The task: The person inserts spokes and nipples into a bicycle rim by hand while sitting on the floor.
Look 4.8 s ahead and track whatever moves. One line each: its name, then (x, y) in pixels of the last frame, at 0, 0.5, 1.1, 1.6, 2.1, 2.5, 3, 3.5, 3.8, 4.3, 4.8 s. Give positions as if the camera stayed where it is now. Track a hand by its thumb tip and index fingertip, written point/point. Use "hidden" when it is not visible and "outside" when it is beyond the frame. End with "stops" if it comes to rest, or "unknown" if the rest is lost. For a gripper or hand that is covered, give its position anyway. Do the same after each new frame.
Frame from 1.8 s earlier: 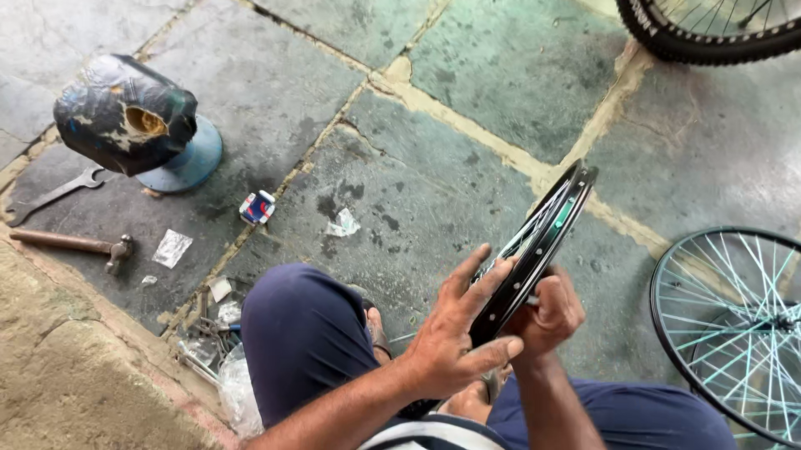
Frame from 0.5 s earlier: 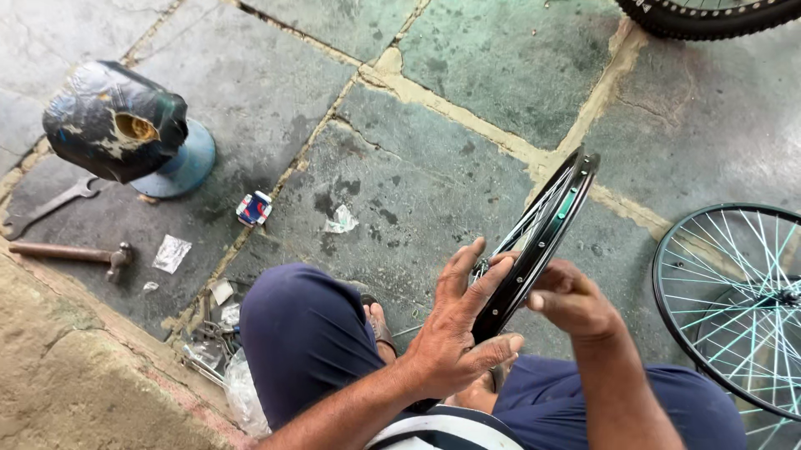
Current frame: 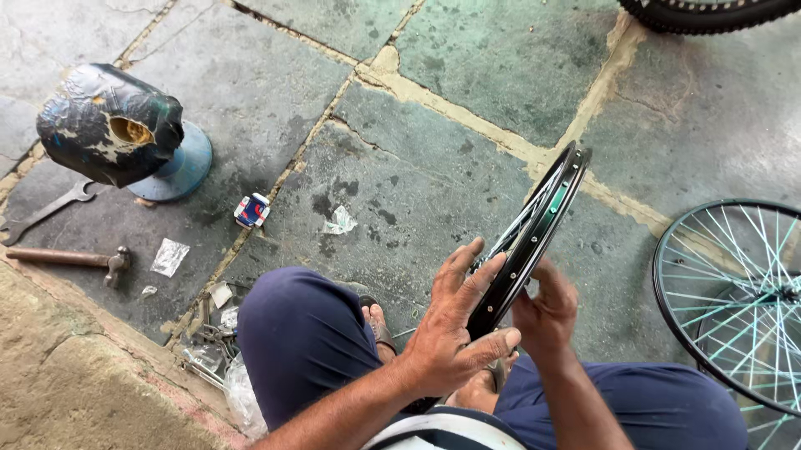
black spoked bicycle wheel with green sticker: (524, 243) (528, 243) (524, 246) (524, 246) (529, 243) (498, 261) (523, 254) (527, 251) stops
small round metal spoke key: hidden (534, 293) (537, 291) (534, 291) (533, 293) (504, 287) (523, 302) stops
left hand: (514, 341)/(498, 257) (516, 342)/(501, 259) (514, 347)/(500, 260) (514, 348)/(496, 261) (512, 347)/(495, 262) (533, 264)/(518, 187) (487, 356)/(491, 265) (510, 348)/(491, 260) (509, 347)/(483, 257) stops
right hand: (511, 278)/(517, 263) (517, 271)/(536, 271) (513, 302)/(509, 264) (523, 284)/(519, 266) (509, 273)/(532, 281) (518, 277)/(507, 269) (513, 314)/(513, 297) (502, 296)/(506, 268) (501, 298)/(504, 280) (502, 279)/(529, 284) (514, 300)/(501, 267)

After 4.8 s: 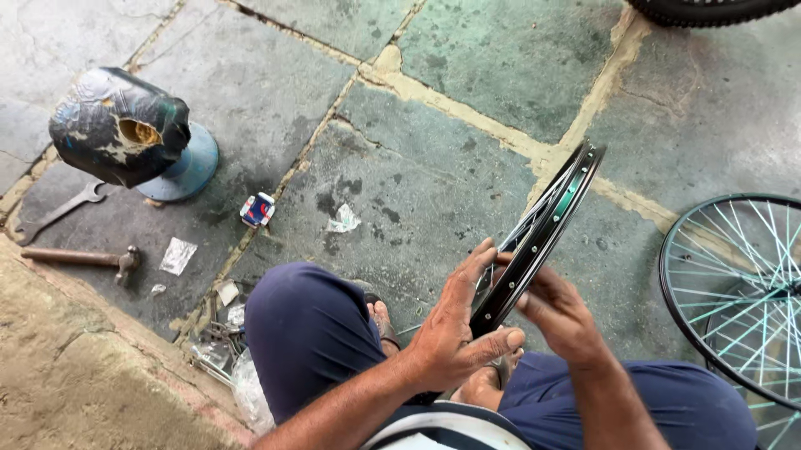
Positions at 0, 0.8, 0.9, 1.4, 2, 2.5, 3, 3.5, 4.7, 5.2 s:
black spoked bicycle wheel with green sticker: (533, 241) (534, 241) (539, 241) (526, 241) (529, 240) (530, 238) (533, 242) (518, 252) stops
left hand: (515, 338)/(485, 249) (517, 341)/(483, 251) (521, 345)/(488, 252) (512, 337)/(477, 246) (515, 338)/(482, 248) (517, 335)/(482, 249) (518, 337)/(483, 249) (502, 364)/(482, 272) (477, 272)/(497, 238) (489, 254)/(515, 253)
right hand: (521, 297)/(507, 263) (496, 299)/(502, 269) (498, 274)/(529, 274) (521, 295)/(505, 259) (522, 290)/(516, 265) (493, 280)/(526, 281) (511, 301)/(505, 268) (514, 293)/(511, 269) (502, 279)/(513, 245) (510, 278)/(521, 250)

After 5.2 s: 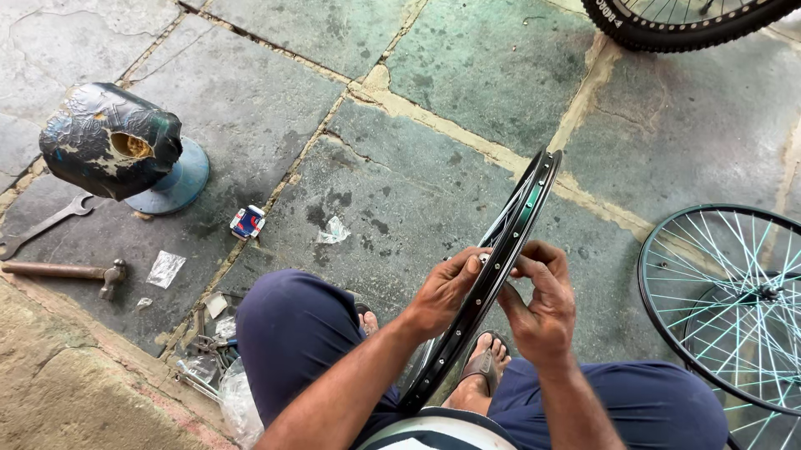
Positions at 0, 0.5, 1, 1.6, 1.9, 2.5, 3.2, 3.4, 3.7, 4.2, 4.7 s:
left hand: (473, 262)/(498, 261) (473, 253)/(503, 265) (537, 248)/(522, 185) (458, 357)/(462, 280) (478, 354)/(469, 267) (492, 344)/(466, 254) (493, 346)/(474, 260) (493, 343)/(472, 259) (488, 355)/(472, 271) (493, 357)/(477, 268) (497, 354)/(478, 268)
right hand: (493, 284)/(502, 257) (471, 273)/(498, 253) (490, 282)/(493, 266) (502, 277)/(501, 261) (511, 275)/(489, 263) (477, 298)/(490, 280) (466, 300)/(457, 271) (468, 280)/(479, 259) (493, 313)/(468, 285) (496, 310)/(507, 273) (491, 290)/(508, 272)

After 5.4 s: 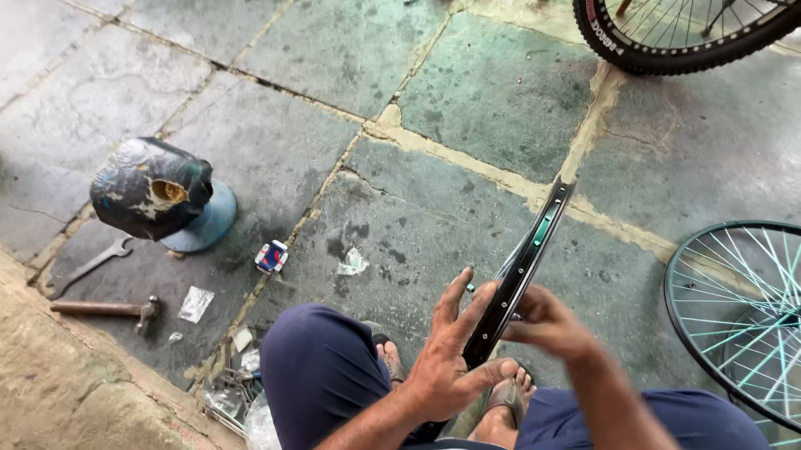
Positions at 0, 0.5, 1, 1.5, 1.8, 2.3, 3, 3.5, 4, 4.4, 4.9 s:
small round metal spoke key: (516, 316) (521, 317) (525, 315) (529, 314) (530, 314) (531, 313) (530, 281) (527, 295) (523, 311) (520, 325) (524, 316)
left hand: (515, 372)/(492, 287) (512, 367)/(488, 288) (515, 371)/(493, 287) (515, 369)/(496, 287) (517, 370)/(498, 284) (517, 367)/(495, 288) (500, 327)/(495, 249) (492, 372)/(475, 285) (506, 372)/(476, 286) (501, 370)/(469, 286) (503, 369)/(464, 287)
right hand: (505, 328)/(490, 295) (495, 303)/(524, 309) (521, 306)/(498, 284) (506, 296)/(529, 302) (529, 307)/(513, 283) (513, 290)/(534, 302) (542, 298)/(539, 285) (506, 327)/(503, 297) (520, 314)/(507, 296) (496, 315)/(523, 313) (499, 328)/(501, 300)

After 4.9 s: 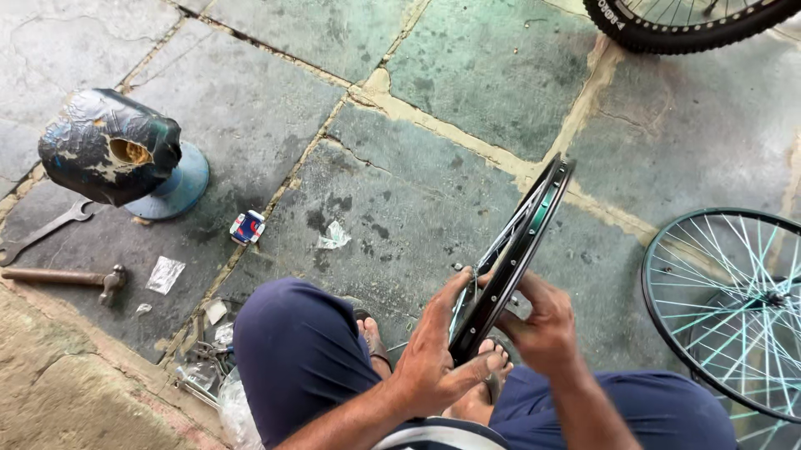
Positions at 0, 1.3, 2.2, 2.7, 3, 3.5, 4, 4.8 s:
left hand: (494, 356)/(456, 272) (499, 358)/(458, 267) (498, 356)/(457, 265) (496, 356)/(456, 265) (497, 352)/(463, 265) (483, 377)/(470, 289) (496, 349)/(482, 254) (470, 275)/(495, 260)
right hand: (488, 314)/(492, 285) (498, 321)/(493, 280) (478, 294)/(509, 273) (510, 299)/(494, 268) (474, 294)/(503, 278) (513, 293)/(505, 275) (509, 294)/(509, 272) (497, 302)/(500, 273)

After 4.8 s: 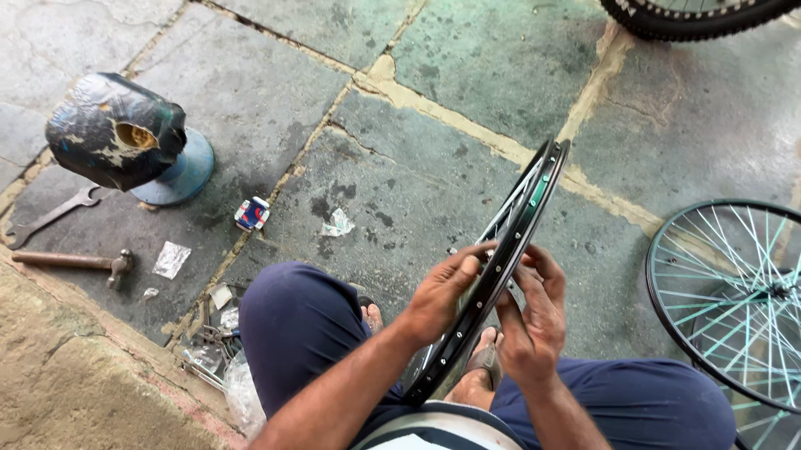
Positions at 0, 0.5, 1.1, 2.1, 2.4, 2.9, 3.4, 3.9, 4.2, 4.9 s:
black spoked bicycle wheel with green sticker: (498, 260) (499, 262) (498, 264) (499, 264) (488, 262) (509, 248) (494, 245) (481, 252) (482, 246) (501, 250)
small round metal spoke key: (514, 291) (518, 281) (520, 290) (511, 293) (506, 293) (505, 285) (503, 277) (502, 269) (501, 265) (505, 289)
left hand: (472, 264)/(498, 249) (471, 253)/(500, 259) (490, 265)/(513, 267) (446, 243)/(502, 258) (523, 250)/(504, 187) (487, 345)/(477, 263) (458, 358)/(457, 274) (475, 319)/(457, 235) (466, 321)/(455, 239) (494, 344)/(474, 256)
right hand: (499, 292)/(503, 263) (487, 281)/(493, 249) (486, 282)/(491, 253) (476, 273)/(506, 277) (492, 280)/(496, 268) (514, 272)/(503, 261) (504, 273)/(506, 263) (493, 279)/(507, 269) (488, 277)/(504, 264) (482, 303)/(489, 265)

